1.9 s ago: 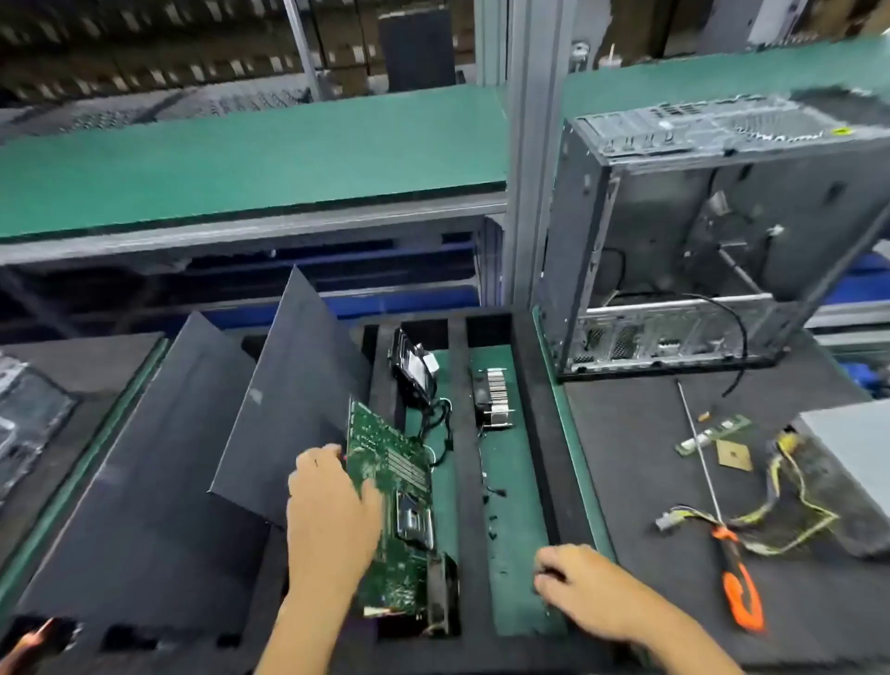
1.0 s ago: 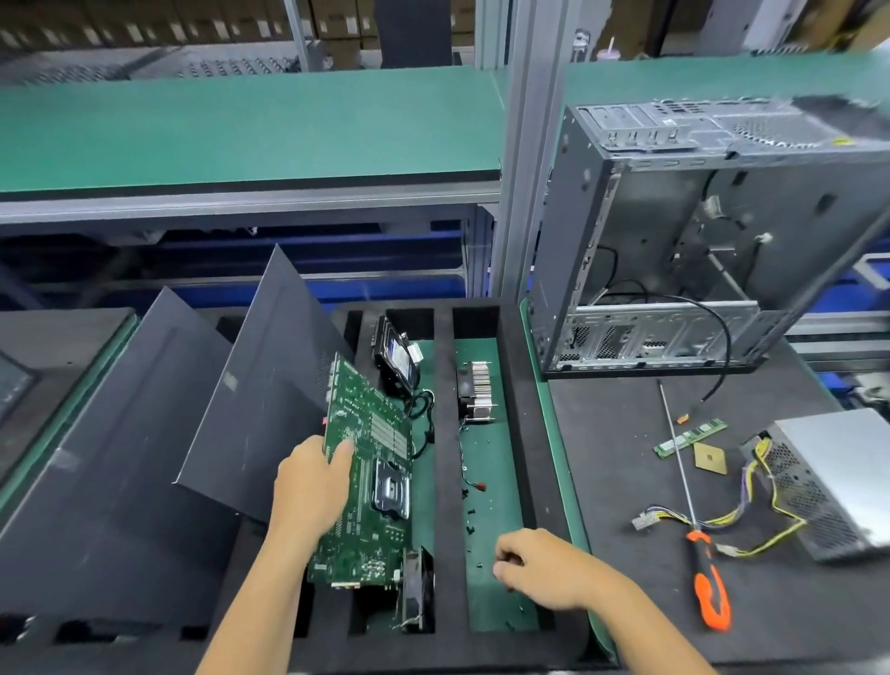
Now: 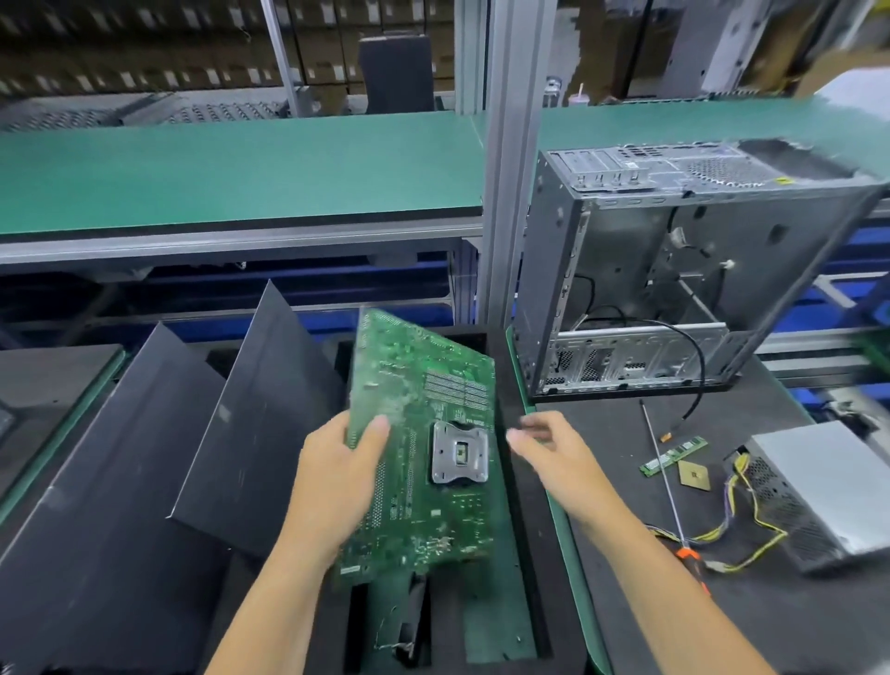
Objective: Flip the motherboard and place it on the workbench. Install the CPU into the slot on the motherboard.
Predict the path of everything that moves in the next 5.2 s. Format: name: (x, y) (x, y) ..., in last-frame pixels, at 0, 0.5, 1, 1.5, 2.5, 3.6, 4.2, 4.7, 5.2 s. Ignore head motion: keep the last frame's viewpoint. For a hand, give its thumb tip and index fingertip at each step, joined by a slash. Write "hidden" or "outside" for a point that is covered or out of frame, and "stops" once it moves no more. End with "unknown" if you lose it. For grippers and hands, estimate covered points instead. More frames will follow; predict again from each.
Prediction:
green motherboard: (419, 445) (491, 402) (466, 498) (480, 522) (487, 507) (499, 510) stops
left hand: (381, 411)/(384, 443) (497, 431)/(484, 430) (565, 519)/(519, 458) (403, 451)/(374, 464) (406, 462)/(414, 488) (425, 467)/(417, 458) (470, 515)/(466, 472) stops
right hand: (506, 426)/(514, 418) (502, 398)/(464, 417) (534, 460)/(525, 474) (552, 477)/(552, 490) (532, 457)/(545, 444) (555, 465)/(559, 443) (491, 521)/(487, 511) (481, 490)/(488, 497) (483, 459)/(481, 469)

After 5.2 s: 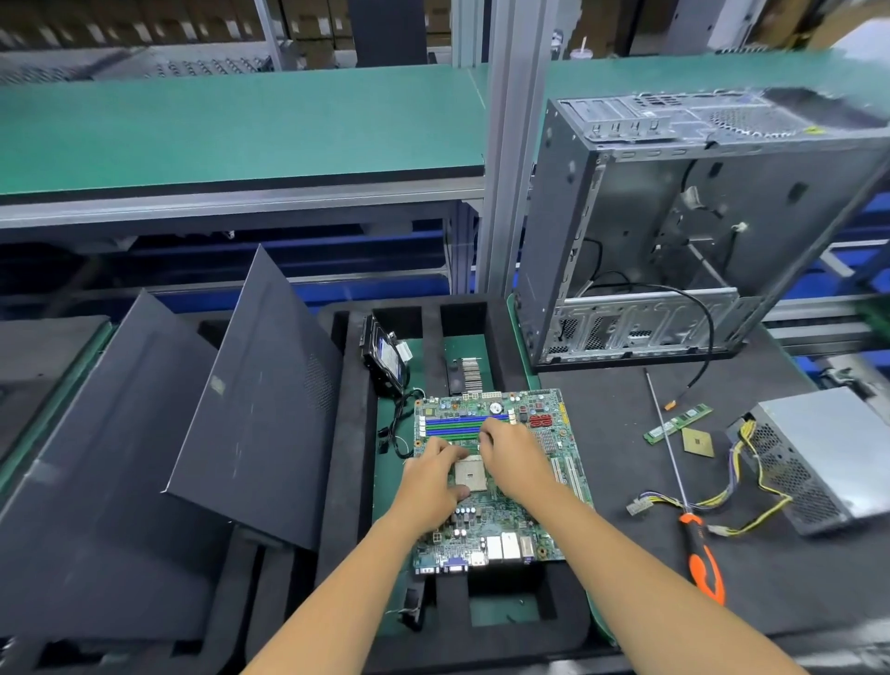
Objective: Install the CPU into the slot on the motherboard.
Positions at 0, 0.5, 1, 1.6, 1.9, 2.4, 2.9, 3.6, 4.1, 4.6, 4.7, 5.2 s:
square CPU chip: (698, 443) (698, 443) (698, 443) hidden hidden hidden (459, 442) (465, 434) (470, 426) (465, 429) (463, 427) (464, 456)
left hand: (470, 482)/(468, 445) (477, 476)/(470, 445) (581, 415)/(588, 418) (641, 430)/(649, 433) (616, 416)/(626, 422) (503, 383)/(520, 384) (450, 439)/(459, 429) (446, 433)/(455, 423) (453, 425)/(462, 413) (446, 421)/(466, 418) (446, 424)/(463, 419) (460, 439)/(467, 439)
right hand: (486, 428)/(484, 438) (478, 437)/(479, 441) (633, 413)/(636, 406) (689, 428)/(693, 411) (693, 427)/(692, 414) (516, 375)/(546, 389) (438, 460)/(442, 413) (465, 446)/(462, 411) (471, 447)/(468, 407) (463, 435)/(469, 432) (464, 427)/(478, 450) (463, 450)/(457, 422)

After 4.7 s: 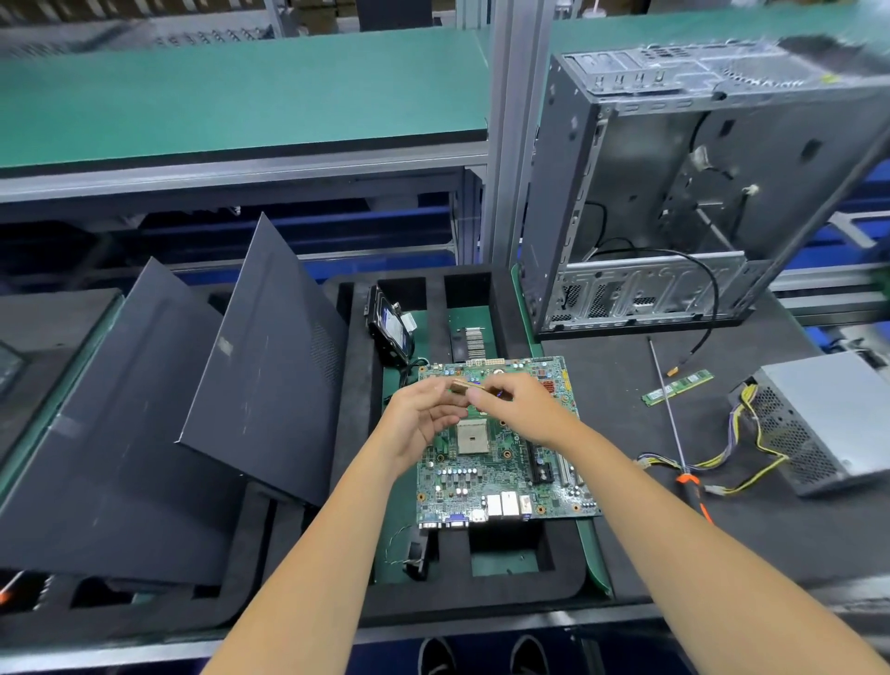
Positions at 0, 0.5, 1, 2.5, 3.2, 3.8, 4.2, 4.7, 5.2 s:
square CPU chip: (463, 388) (465, 417) (477, 406) (472, 435) stops
left hand: (447, 386)/(464, 381) (461, 400)/(468, 400) (470, 409)/(465, 385) (473, 443)/(463, 419) (470, 444)/(466, 423) (478, 432)/(463, 427) (483, 438)/(481, 431) (475, 441)/(478, 432) (475, 442)/(479, 432)
right hand: (464, 388)/(478, 410) (464, 410)/(458, 384) (482, 400)/(482, 395) (474, 446)/(469, 416) (472, 446)/(475, 425) (484, 424)/(475, 394) (480, 415)/(493, 429) (482, 456)/(497, 438) (493, 455)/(494, 443)

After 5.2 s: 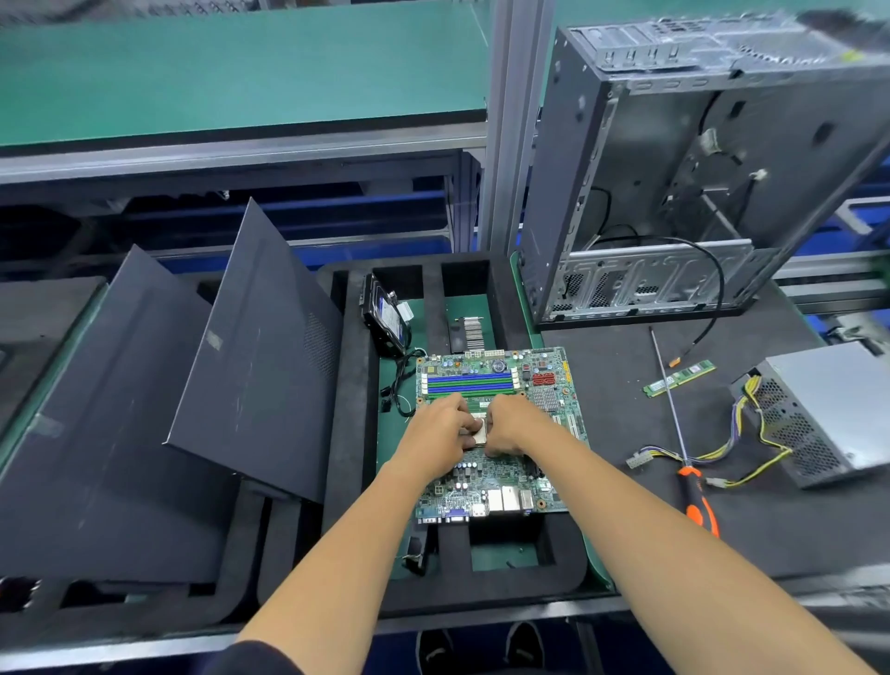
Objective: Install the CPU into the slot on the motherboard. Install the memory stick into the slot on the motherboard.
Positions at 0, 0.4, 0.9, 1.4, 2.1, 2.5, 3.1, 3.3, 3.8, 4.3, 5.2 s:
green memory stick: hidden hidden hidden hidden (711, 355) (645, 348) (539, 336) (477, 346) (439, 339) (453, 335) (501, 338)
left hand: (474, 436)/(478, 424) (473, 434)/(476, 424) (455, 391)/(462, 381) (554, 383)/(556, 381) (646, 369)/(644, 374) (644, 373)/(641, 374) (485, 343)/(494, 345) (450, 354)/(453, 354) (405, 340)/(406, 332) (418, 325)/(420, 320) (426, 369)/(413, 372)
right hand: (493, 448)/(494, 436) (482, 451)/(495, 439) (522, 402)/(495, 384) (583, 373)/(584, 369) (672, 362)/(675, 360) (668, 366)/(678, 358) (587, 342)/(585, 330) (505, 340)/(493, 339) (474, 338)/(465, 332) (479, 343)/(481, 348) (512, 362)/(527, 361)

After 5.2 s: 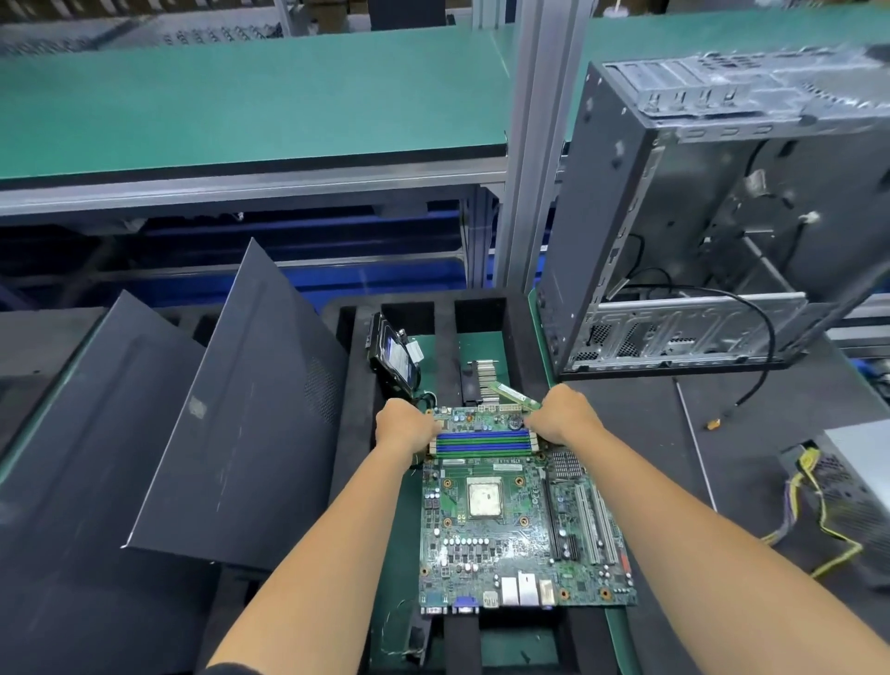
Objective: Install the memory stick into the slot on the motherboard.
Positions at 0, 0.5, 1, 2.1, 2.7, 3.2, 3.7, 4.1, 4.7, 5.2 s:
green memory stick: (520, 398) (528, 388) (462, 401) (470, 419) (466, 426) (460, 426) (459, 427) (480, 430) stops
left hand: (436, 423)/(422, 427) (431, 427)/(423, 427) (441, 407)/(452, 395) (439, 422)/(449, 421) (423, 428)/(435, 424) (422, 428)/(435, 424) (437, 422)/(440, 430) (457, 426)/(455, 430) (450, 427)/(449, 436) (448, 428)/(446, 431)
right hand: (532, 419)/(549, 421) (534, 416)/(554, 419) (492, 398)/(492, 413) (516, 424)/(502, 427) (491, 427)/(489, 423) (478, 416)/(473, 423) (477, 423)/(472, 427) (504, 423)/(511, 431) (514, 420)/(521, 426) (507, 414)/(528, 415)

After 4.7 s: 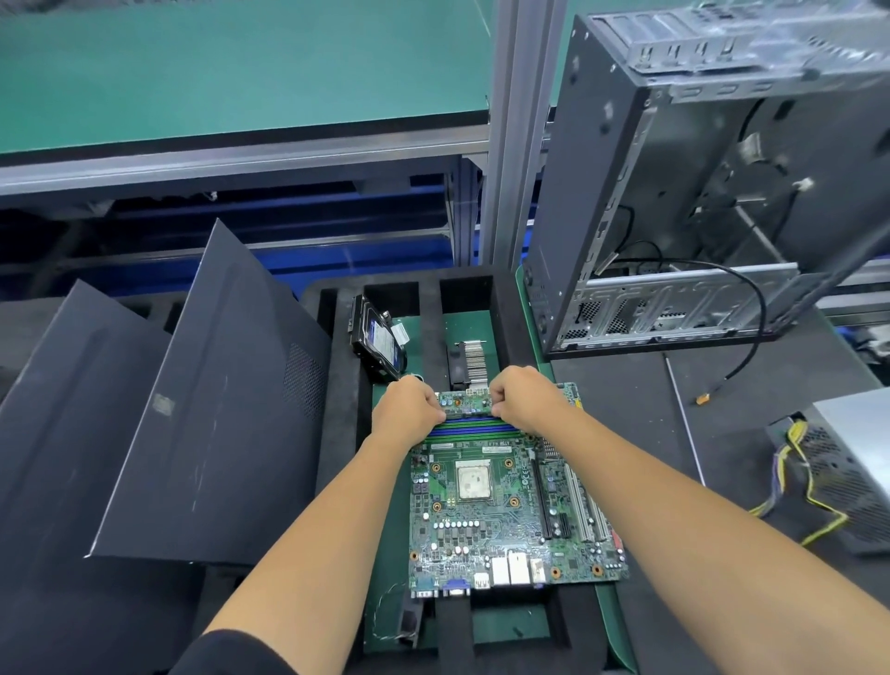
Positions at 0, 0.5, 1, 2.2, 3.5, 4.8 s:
left hand: (437, 412)/(437, 421) (435, 413)/(434, 415) (446, 405)/(414, 411) (452, 408)/(440, 398) (451, 409)/(441, 394) (405, 383)/(421, 404)
right hand: (502, 402)/(509, 409) (495, 397)/(516, 398) (499, 404)/(536, 406) (488, 409)/(504, 383) (488, 404)/(491, 373) (479, 405)/(486, 366)

